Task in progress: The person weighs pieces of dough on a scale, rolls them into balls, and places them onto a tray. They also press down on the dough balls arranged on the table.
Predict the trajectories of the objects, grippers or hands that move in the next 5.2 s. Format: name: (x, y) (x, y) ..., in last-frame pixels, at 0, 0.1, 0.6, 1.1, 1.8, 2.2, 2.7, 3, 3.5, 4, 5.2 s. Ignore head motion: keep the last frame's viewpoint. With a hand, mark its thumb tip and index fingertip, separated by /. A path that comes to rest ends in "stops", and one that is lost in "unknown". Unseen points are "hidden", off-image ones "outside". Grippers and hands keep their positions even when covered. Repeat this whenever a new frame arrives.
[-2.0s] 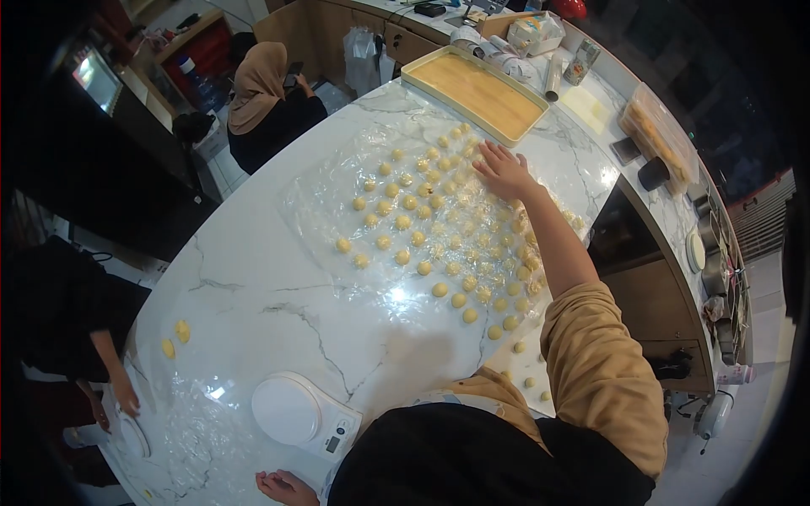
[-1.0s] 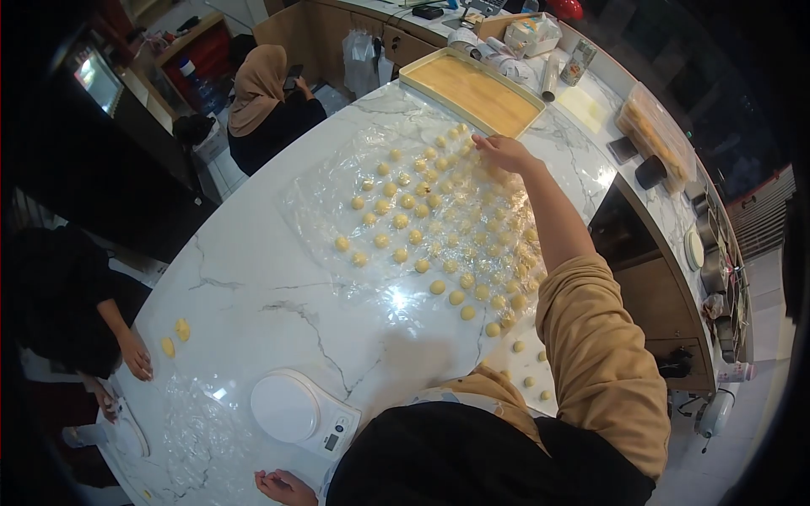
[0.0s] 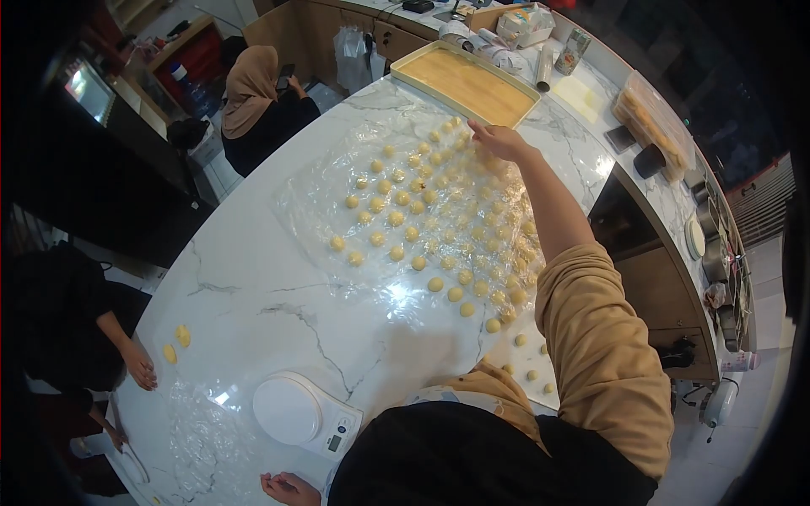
clear plastic wrap sheet: (483, 218) (483, 218) (469, 216) (455, 208) stops
yellow dough piece: (184, 335) (184, 335) (184, 335) (184, 335) (392, 372) (389, 375) hidden hidden hidden hidden hidden
yellow dough piece: (170, 353) (170, 353) (170, 353) (170, 353) (172, 353) (186, 406) (283, 467) stops
small yellow dough piece: hidden hidden (148, 377) (148, 377) (148, 377) (148, 377) (148, 377) (148, 377) (148, 377) hidden (319, 420)
left hand: (275, 472)/(274, 473) (274, 471)/(273, 473) (280, 473)/(275, 472) (279, 472)/(280, 478) (175, 359)/(162, 345) (186, 406)/(169, 397) (289, 467)/(270, 464) (264, 468)/(237, 467) (236, 434)/(218, 432) (213, 401)/(204, 394) (326, 427)/(313, 420)
right hand: (466, 120)/(473, 135) (468, 117)/(474, 124) (465, 125)/(468, 116) (268, 348)/(254, 339) (371, 366)/(369, 361) (367, 370)/(370, 367) (376, 312)/(384, 311) (402, 334)/(406, 339) (391, 290)/(394, 291) (361, 330)/(367, 330) (379, 313)/(381, 308)

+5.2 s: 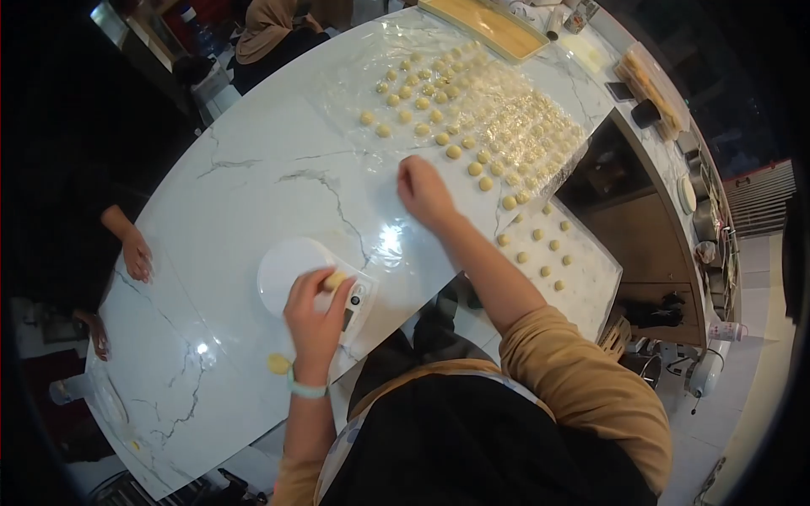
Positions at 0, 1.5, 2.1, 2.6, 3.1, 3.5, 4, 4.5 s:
yellow dough piece: (278, 363) (263, 315) hidden hidden hidden hidden hidden hidden
small yellow dough piece: (334, 280) (372, 192) (372, 192) (372, 192) hidden hidden hidden hidden
left hand: (345, 279)/(332, 269) (282, 314)/(261, 303) (322, 330)/(306, 300) (319, 226)/(314, 202) (347, 203)/(349, 200) (368, 239)/(369, 231) (385, 281)/(387, 276) (365, 270)/(364, 259)
right hand: (403, 178)/(406, 172) (590, 231)/(595, 229) (399, 220)/(409, 212) (408, 262)/(414, 258) (427, 215)/(432, 211) (412, 203)/(416, 195) (390, 176)/(392, 172) (385, 212)/(383, 201)

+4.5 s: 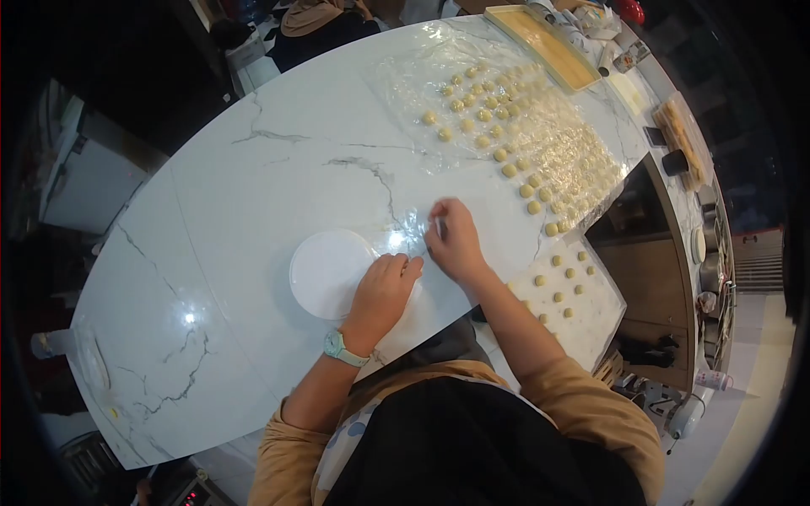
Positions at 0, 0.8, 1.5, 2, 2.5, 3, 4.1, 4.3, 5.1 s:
yellow dough piece: hidden hidden (567, 324) (597, 285) stops
small yellow dough piece: hidden (384, 301) (519, 322) (550, 340) hidden hidden hidden hidden (454, 235)
white digital kitchen scale: (347, 285) (310, 310) stops
left hand: (413, 274)/(414, 262) (387, 309)/(380, 293) (525, 328)/(531, 316) (560, 340)/(554, 331) (564, 319)/(554, 303) (403, 329)/(403, 321) (403, 329)/(410, 322) (403, 332)/(409, 325) (434, 330)/(442, 321)
right hand: (438, 218)/(439, 207) (439, 199)/(441, 188) (576, 324)/(571, 316) (596, 284)/(603, 282) (563, 327)/(562, 313) (443, 247)/(435, 241) (443, 247)/(441, 236) (463, 228)/(460, 222) (457, 245)/(462, 209)

